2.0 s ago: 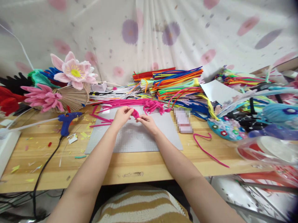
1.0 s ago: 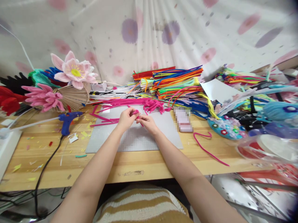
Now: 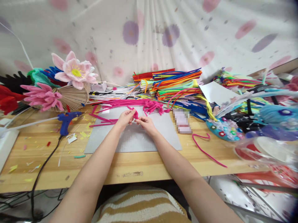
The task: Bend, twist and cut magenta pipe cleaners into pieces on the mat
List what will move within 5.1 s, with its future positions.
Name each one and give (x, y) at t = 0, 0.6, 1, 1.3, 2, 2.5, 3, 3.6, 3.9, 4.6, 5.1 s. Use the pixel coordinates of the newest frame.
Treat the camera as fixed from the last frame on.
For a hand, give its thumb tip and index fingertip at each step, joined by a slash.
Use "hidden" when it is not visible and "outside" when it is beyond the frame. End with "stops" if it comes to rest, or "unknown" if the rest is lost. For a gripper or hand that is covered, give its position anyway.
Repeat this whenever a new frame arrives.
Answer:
magenta pipe cleaner petal: (135, 116) (134, 117) (136, 122) (136, 121) (134, 116) (135, 116) (136, 114) (160, 110) stops
left hand: (137, 110)/(135, 116) (135, 111)/(133, 116) (137, 115)/(136, 118) (135, 115)/(134, 118) (135, 111)/(135, 115) (137, 110)/(136, 114) (137, 110)/(135, 113) (148, 99)/(148, 100) (148, 109)/(146, 109) (142, 112)/(141, 111) (139, 103)/(140, 105)
right hand: (136, 120)/(138, 124) (136, 122)/(136, 125) (133, 121)/(132, 121) (134, 120)/(132, 121) (135, 118)/(134, 121) (136, 118)/(135, 122) (140, 118)/(139, 119) (158, 110)/(160, 110) stops

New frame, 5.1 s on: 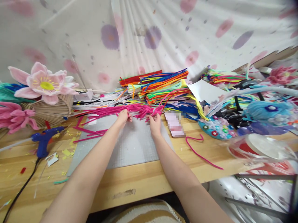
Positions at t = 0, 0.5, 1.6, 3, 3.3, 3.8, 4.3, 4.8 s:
short folded magenta pipe cleaner: (117, 115) (117, 115) (117, 115) (111, 126) (108, 155) stops
magenta pipe cleaner: hidden hidden hidden (95, 137) (100, 134) (111, 129) (117, 130) (116, 130)
left hand: (128, 110)/(129, 112) (124, 115)/(124, 118) (134, 110)/(133, 111) (90, 133)/(90, 133) (99, 134)/(100, 133) (106, 131)/(108, 133) (117, 136)/(120, 133) (118, 136)/(121, 134)
right hand: (150, 116)/(151, 115) (143, 116)/(143, 116) (146, 117)/(148, 117) (118, 125)/(118, 125) (115, 135)/(115, 130) (118, 130)/(121, 131) (115, 137)/(119, 134) (116, 136)/(120, 134)

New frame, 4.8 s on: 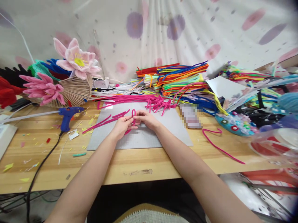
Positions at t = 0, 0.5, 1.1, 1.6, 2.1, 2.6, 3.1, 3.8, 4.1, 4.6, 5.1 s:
short folded magenta pipe cleaner: (129, 131) (129, 131) (129, 131) (129, 131) (129, 131) (129, 131) (129, 131) (130, 127) (135, 121) (133, 122) (133, 122)
magenta pipe cleaner: (134, 113) (135, 114) (136, 118) (137, 116) (135, 115) (136, 116) (135, 116) (130, 126) (135, 120) (131, 120) (131, 120)
magenta pipe cleaner: (99, 124) (99, 124) (99, 124) (99, 124) (99, 124) (99, 124) (99, 124) (110, 119) (114, 117) stops
left hand: (135, 119)/(138, 118) (135, 121)/(139, 118) (137, 124)/(138, 119) (139, 123)/(140, 116) (135, 122)/(137, 115) (134, 123)/(136, 115) (131, 120)/(132, 113) (112, 115)/(110, 115) (115, 119)/(113, 119) (107, 118)/(104, 117) (111, 120)/(110, 119)
right hand: (134, 118)/(136, 117) (134, 120)/(138, 119) (138, 113)/(139, 115) (136, 110)/(139, 113) (136, 110)/(135, 113) (136, 112)/(138, 113) (136, 113)/(137, 114) (135, 124)/(135, 123) (140, 119)/(139, 115) (122, 112)/(120, 112) (136, 114)/(134, 115)

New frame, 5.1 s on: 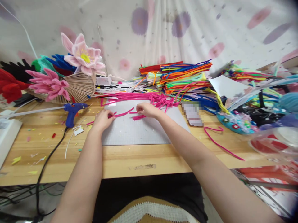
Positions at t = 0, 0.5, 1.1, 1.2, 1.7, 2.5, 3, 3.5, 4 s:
magenta pipe cleaner: (119, 115) (122, 110) (119, 107) (119, 105) (135, 110) (137, 111) stops
left hand: (114, 117)/(113, 116) (114, 113)/(114, 112) (113, 108)/(115, 105) (115, 108)/(116, 106) (135, 115)/(136, 116) (135, 118)/(137, 117) (135, 119)/(137, 117) (131, 113)/(130, 111) (118, 119)/(117, 119)
right hand: (139, 112)/(137, 112) (133, 105)/(133, 104) (125, 107)/(124, 107) (124, 106)/(125, 107) (135, 107)/(138, 109) (137, 107)/(136, 109) (137, 106)/(136, 108) (138, 108)/(139, 110) (145, 105)/(143, 103)

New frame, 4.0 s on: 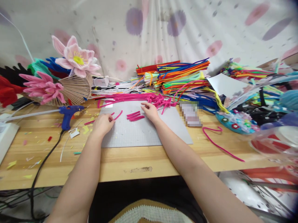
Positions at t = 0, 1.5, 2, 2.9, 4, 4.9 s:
magenta pipe cleaner: (115, 118) (153, 94) (151, 94) (134, 105) (127, 112) (136, 114)
left hand: (115, 120)/(113, 120) (135, 122)/(135, 122) (132, 120)/(129, 111) (125, 112)/(129, 111) (136, 119)/(135, 122) (137, 118)/(138, 121)
right hand: (141, 106)/(140, 104) (147, 101)/(146, 106) (146, 102)/(145, 106) (137, 105)/(138, 109) (129, 113)/(134, 114) (134, 104)/(134, 109)

